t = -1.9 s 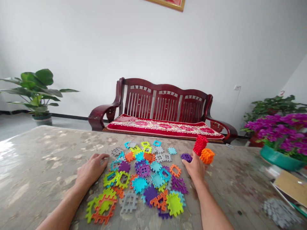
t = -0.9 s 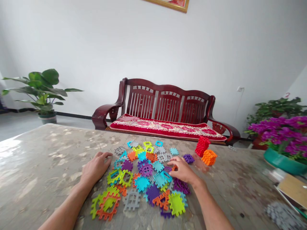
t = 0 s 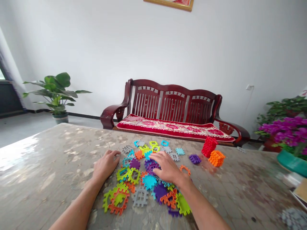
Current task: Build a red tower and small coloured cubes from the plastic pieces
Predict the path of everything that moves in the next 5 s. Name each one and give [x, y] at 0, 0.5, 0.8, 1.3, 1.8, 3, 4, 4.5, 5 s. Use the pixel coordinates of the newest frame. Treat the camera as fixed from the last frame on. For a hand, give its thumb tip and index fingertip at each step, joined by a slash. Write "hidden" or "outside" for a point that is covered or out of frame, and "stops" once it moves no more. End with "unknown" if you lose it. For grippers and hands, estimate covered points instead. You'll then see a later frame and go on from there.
light purple window tile: [153, 169] [153, 170] [166, 165] [177, 167] [178, 169] [181, 171] stops
dark purple tile: [149, 165] [150, 164] [167, 162] hidden hidden [184, 162] [181, 160] [195, 157] [194, 157]
right hand: [156, 168]/[149, 157] [155, 165]/[144, 159] [174, 160]/[167, 158] [187, 169]/[182, 165] [181, 168]/[179, 165] [184, 165]/[186, 156] [183, 163]/[184, 154] [196, 157]/[202, 150] [193, 161]/[201, 153]

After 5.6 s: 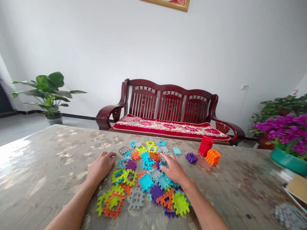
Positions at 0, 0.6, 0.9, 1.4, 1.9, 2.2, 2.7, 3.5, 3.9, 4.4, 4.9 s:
dark purple tile: hidden [168, 162] [179, 159] [178, 161] [178, 161] [178, 160] [189, 154] [192, 157] stops
dark purple frame tile: [171, 213] [171, 213] [171, 213] [171, 213] [171, 213] [171, 213] [171, 213] [171, 212] [172, 188] [173, 167] [170, 167]
dark purple solid tile: [156, 193] [156, 193] [156, 193] [156, 193] [156, 193] [156, 193] [156, 193] [157, 194] [156, 185] stops
lime green solid tile: [181, 204] [181, 204] [181, 204] [181, 204] [181, 204] [181, 204] [181, 204] [182, 207] [177, 189] [180, 168] [180, 169]
orange triangle piece: [166, 199] [166, 199] [166, 199] [166, 199] [166, 199] [166, 199] [166, 199] [166, 199] [167, 184] [168, 162] [169, 162]
pale blue solid tile: [164, 165] [166, 164] [174, 162] [170, 163] [170, 163] [170, 163] [170, 163] [170, 163] [170, 163] hidden hidden
pale blue solid tile: [164, 181] [164, 181] [164, 181] [164, 181] [164, 181] [164, 181] [164, 181] [163, 180] [162, 172] [159, 164] [159, 164]
right hand: [164, 167]/[159, 154] [167, 163]/[166, 159] [175, 159]/[180, 158] [183, 158]/[183, 156] [184, 168]/[176, 155] [181, 164]/[176, 157] [187, 156]/[190, 151] [169, 201]/[167, 169] [170, 193]/[166, 179] [174, 155]/[172, 157] [168, 171]/[171, 160]

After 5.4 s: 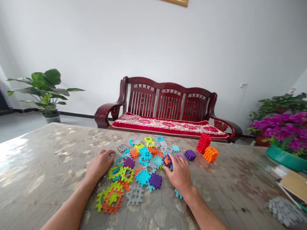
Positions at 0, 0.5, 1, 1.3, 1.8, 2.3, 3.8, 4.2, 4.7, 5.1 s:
dark purple frame tile: [167, 160] [190, 153] [190, 154] [190, 153] [190, 154] hidden hidden hidden hidden hidden
dark purple solid tile: [155, 181] [155, 181] [155, 181] [155, 181] [155, 180] [182, 151] [190, 153] stops
purple solid tile: [129, 164] [129, 164] [129, 164] [129, 164] [129, 164] [129, 164] [129, 164] [132, 164] [168, 157] [168, 157]
right hand: [167, 166]/[168, 154] [191, 154]/[194, 150] [188, 156]/[195, 149] [188, 155]/[194, 147] [157, 189]/[154, 171] [182, 156]/[183, 148] [137, 166]/[127, 158] [140, 162]/[136, 161] [173, 156]/[172, 152] [167, 160]/[170, 151]

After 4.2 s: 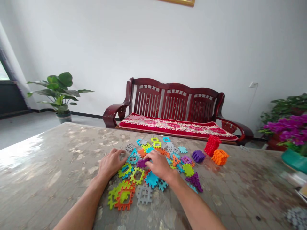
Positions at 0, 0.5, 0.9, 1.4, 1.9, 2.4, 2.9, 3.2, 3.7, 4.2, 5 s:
purple solid tile: [141, 164] [176, 158] [176, 158] [204, 150] [201, 153] [191, 152] [200, 154] [199, 154] [198, 153] [199, 153] [202, 153]
right hand: [148, 162]/[145, 161] [181, 157]/[179, 153] [175, 161]/[177, 152] [202, 151]/[206, 147] [200, 154]/[204, 149] [189, 155]/[193, 148] [200, 154]/[205, 149] [200, 154]/[204, 148] [198, 156]/[195, 154] [198, 156]/[206, 149] [203, 154]/[213, 149]

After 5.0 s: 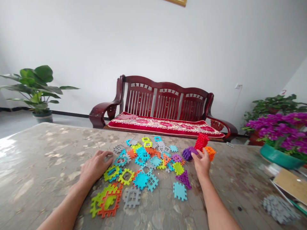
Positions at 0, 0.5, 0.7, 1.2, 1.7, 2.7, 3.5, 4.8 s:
light purple window tile: [177, 158] [177, 158] [177, 158] [175, 157] [170, 160] [190, 151] hidden [200, 161]
right hand: [192, 152]/[202, 147] [191, 152]/[198, 146] [184, 154]/[184, 148] [180, 157]/[178, 151] [172, 159]/[172, 152] [187, 152]/[193, 146] unknown

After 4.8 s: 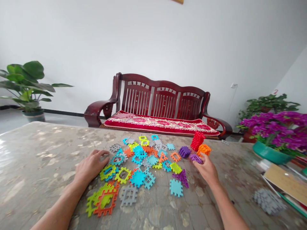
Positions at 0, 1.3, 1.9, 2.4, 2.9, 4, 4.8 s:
light purple window tile: [196, 158] [189, 162] [189, 162] [189, 162] [189, 162] hidden hidden
purple triangle pieces: [181, 178] [172, 176] [172, 173] [176, 172] [176, 173] [188, 163] [189, 161]
right hand: [194, 160]/[198, 153] [182, 182]/[176, 174] [177, 175]/[176, 175] [179, 176]/[182, 173] [181, 178]/[177, 171] [194, 164]/[192, 158] [189, 164]/[190, 155]

